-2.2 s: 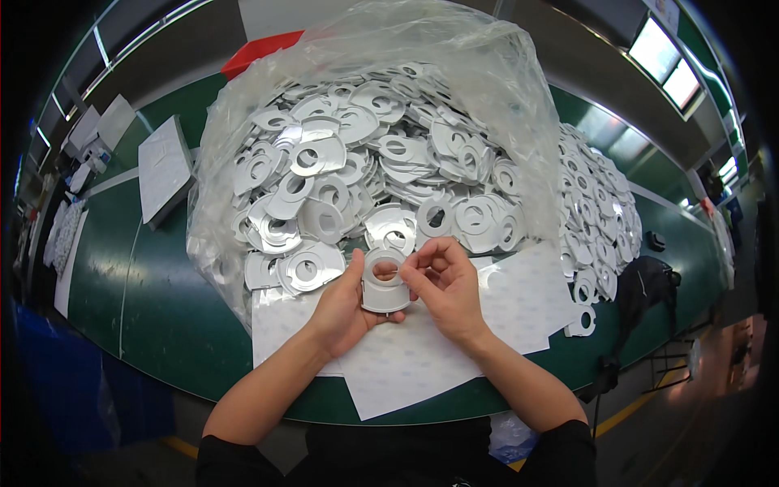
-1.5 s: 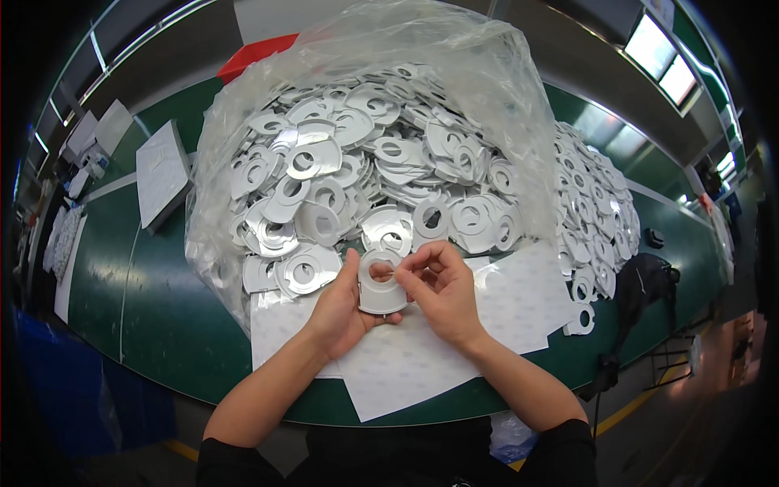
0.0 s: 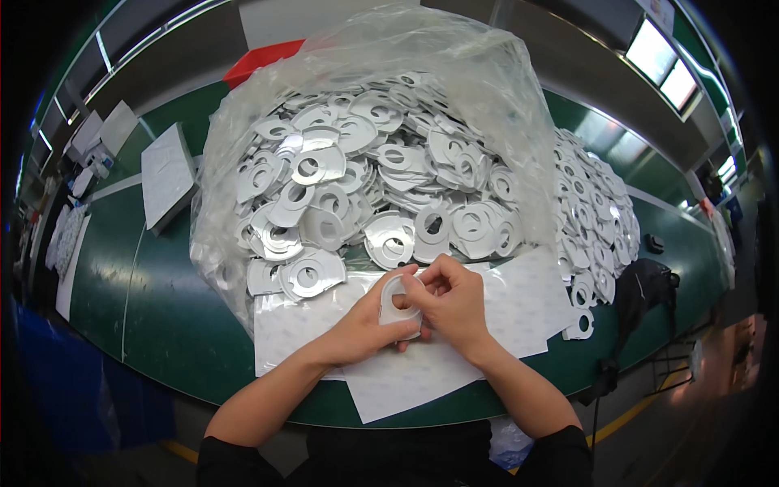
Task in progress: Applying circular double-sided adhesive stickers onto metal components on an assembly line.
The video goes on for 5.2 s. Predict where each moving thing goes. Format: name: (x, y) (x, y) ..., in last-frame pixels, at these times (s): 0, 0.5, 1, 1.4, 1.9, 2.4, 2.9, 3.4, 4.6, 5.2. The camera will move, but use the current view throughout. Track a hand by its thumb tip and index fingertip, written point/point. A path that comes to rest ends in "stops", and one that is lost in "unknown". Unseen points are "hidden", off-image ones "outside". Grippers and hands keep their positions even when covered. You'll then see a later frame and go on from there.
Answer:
silver metal plate with round hole: (398, 302) (412, 294) (406, 295) (515, 181) hidden hidden hidden hidden hidden hidden
white 3M backing sheet: (438, 358) (438, 358) (438, 358) (438, 358) (438, 358) (435, 329) (364, 234) (364, 211) (404, 222) (421, 259)
left hand: (416, 321)/(415, 272) (424, 326)/(419, 265) (415, 323)/(418, 267) (328, 234)/(352, 223) (354, 329)/(352, 295) (331, 326)/(323, 298) (227, 211)/(237, 206) (226, 209)/(236, 194) (233, 237)/(227, 242) (243, 242)/(239, 246)
right hand: (406, 282)/(423, 289) (412, 306)/(433, 286) (421, 277)/(423, 284) (537, 210)/(526, 210) (577, 211)/(569, 198) (594, 218)/(591, 209) (549, 216)/(551, 200) (495, 233)/(497, 220) (560, 226)/(566, 224) (561, 259)/(577, 254)

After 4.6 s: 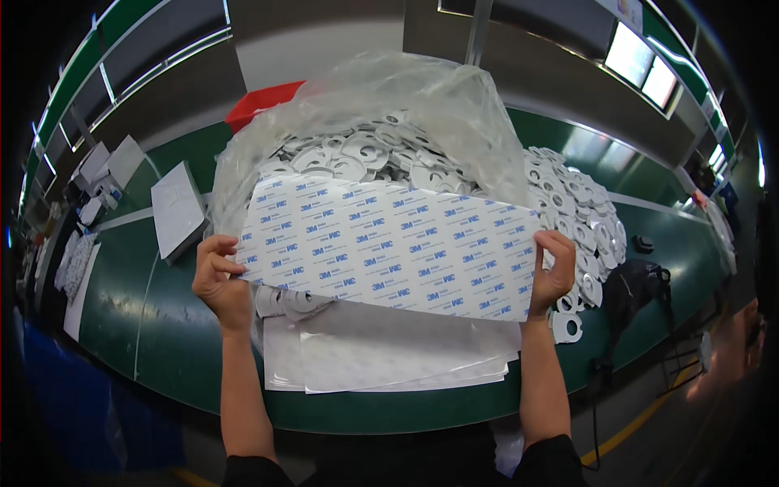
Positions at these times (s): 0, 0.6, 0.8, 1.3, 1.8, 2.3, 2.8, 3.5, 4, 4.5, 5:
white 3M backing sheet: (389, 247) (405, 276) (439, 374) (540, 453) (531, 445) (514, 447) stops
silver metal plate with round hole: (310, 293) (310, 293) (310, 293) (310, 293) (310, 293) (309, 290) (306, 290) (306, 290) (310, 289) (320, 260) (368, 287)
stack of white circular sticker sheets: (389, 347) (389, 347) (389, 347) (410, 336) (394, 339) (387, 347) stops
black bag strap: (601, 368) (601, 368) (601, 368) (601, 368) (601, 368) (601, 368) (601, 368) (596, 397) (646, 310) hidden hidden
left hand: (243, 266)/(239, 270) (253, 270)/(249, 273) (290, 281)/(280, 279) (390, 359)/(399, 310) (352, 398)/(370, 339) (303, 322)/(304, 297) (293, 317)/(294, 293) (293, 313)/(293, 297) (293, 312)/(294, 297) (328, 262)/(321, 264) (324, 258)/(363, 278)
right hand: (535, 240)/(539, 237) (534, 267)/(549, 262) (577, 365)/(578, 358) (546, 465)/(543, 463) (521, 459)/(521, 460) (509, 436)/(500, 418) (575, 360)/(580, 354) (586, 399)/(579, 403) (656, 311)/(648, 304) (659, 243)/(656, 234) (444, 273)/(444, 264)

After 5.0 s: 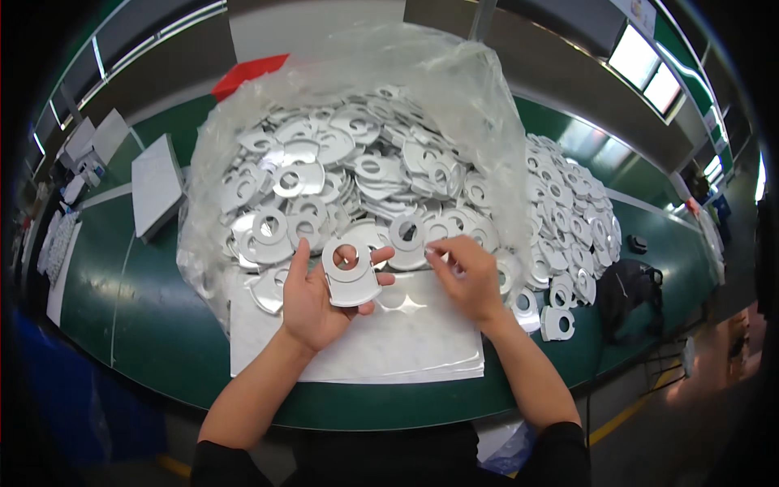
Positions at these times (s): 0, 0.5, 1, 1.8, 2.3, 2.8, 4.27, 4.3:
silver metal plate with round hole: (349, 270) (381, 291) (384, 283) (383, 284) (382, 290) stops
left hand: (303, 237)/(345, 260) (386, 287)/(395, 270) (353, 258)/(396, 270) (349, 259)/(396, 268) (351, 261)/(400, 276) (369, 270)/(394, 289) (353, 265)/(399, 288) (352, 265)/(399, 287)
right hand: (433, 258)/(434, 248) (456, 293)/(459, 280) (454, 299)/(458, 279) (464, 351)/(468, 344) (415, 276)/(411, 281) (431, 266)/(424, 268) (401, 287)/(403, 286) (401, 287)/(403, 286)

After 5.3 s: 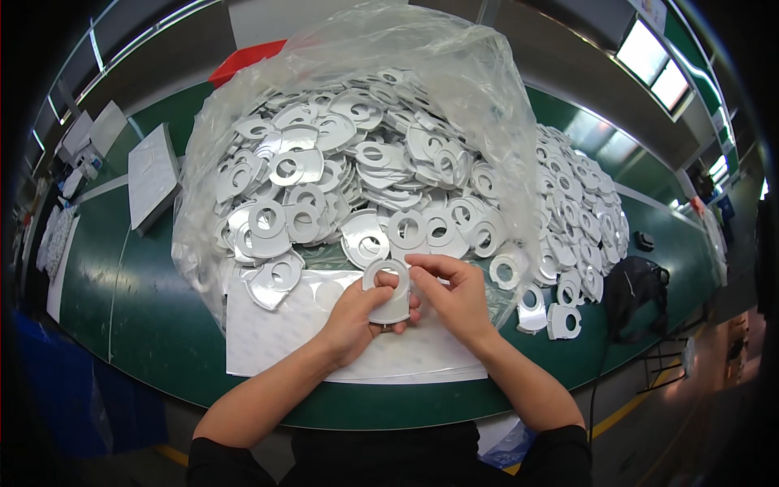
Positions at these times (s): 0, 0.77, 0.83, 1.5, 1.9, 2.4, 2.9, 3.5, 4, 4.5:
silver metal plate with round hole: (387, 291) (403, 298) (404, 299) (400, 295) (401, 297) (408, 302) (411, 304) (410, 300) (354, 271) (163, 309)
left hand: (388, 285)/(401, 284) (425, 330)/(422, 298) (426, 330)/(423, 296) (414, 326)/(412, 294) (414, 329)/(417, 298) (423, 333)/(426, 281) (424, 337)/(426, 281) (419, 335)/(420, 278) (316, 241)/(362, 252) (145, 292)/(140, 295)
right hand: (418, 271)/(411, 260) (405, 274)/(420, 284) (401, 277)/(423, 285) (414, 287)/(422, 283) (412, 278)/(417, 270) (407, 281)/(400, 279) (406, 283)/(401, 278) (404, 299)/(399, 277) (428, 266)/(422, 249) (478, 295)/(476, 282)

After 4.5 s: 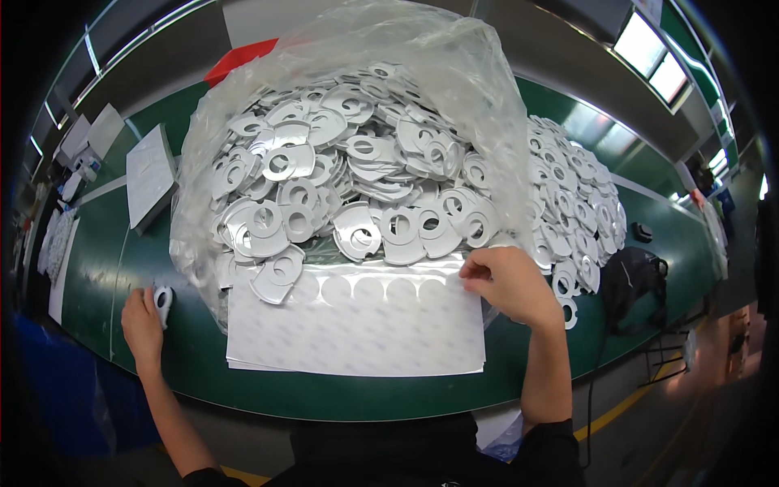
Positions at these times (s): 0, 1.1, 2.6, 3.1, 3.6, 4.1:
silver metal plate with round hole: (278, 275) (361, 265) hidden (399, 277) stops
left hand: (144, 289)/(140, 293) (353, 291)/(349, 231) unknown
right hand: (470, 287)/(469, 274) (453, 317)/(457, 290) (421, 269)/(424, 270) stops

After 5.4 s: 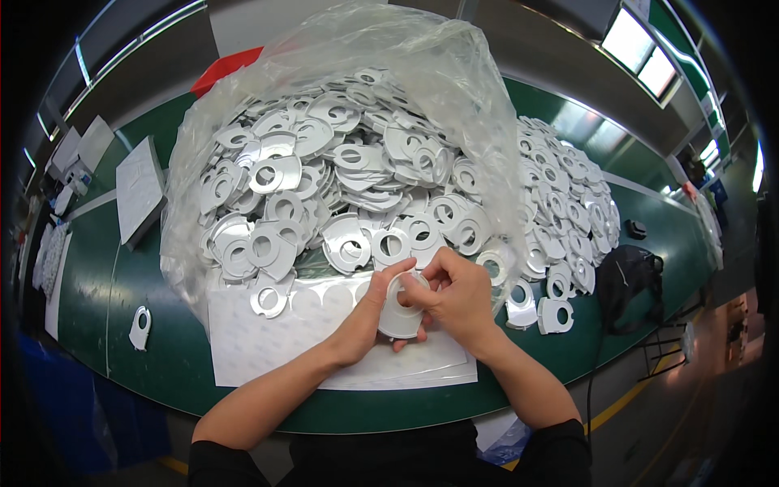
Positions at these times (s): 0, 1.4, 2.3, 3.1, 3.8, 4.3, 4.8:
silver metal plate with round hole: (403, 306) (142, 304) (135, 309) stops
silver metal plate with round hole: (391, 246) (391, 246) (405, 254) (391, 284) stops
left hand: (379, 269)/(415, 265) (145, 295)/(121, 277) (401, 275)/(387, 213) (361, 257)/(410, 273) (360, 258)/(409, 280) stops
right hand: (407, 280)/(428, 286) (449, 352)/(447, 329) (443, 346)/(448, 327) (453, 288)/(458, 293) (412, 279)/(411, 280) stops

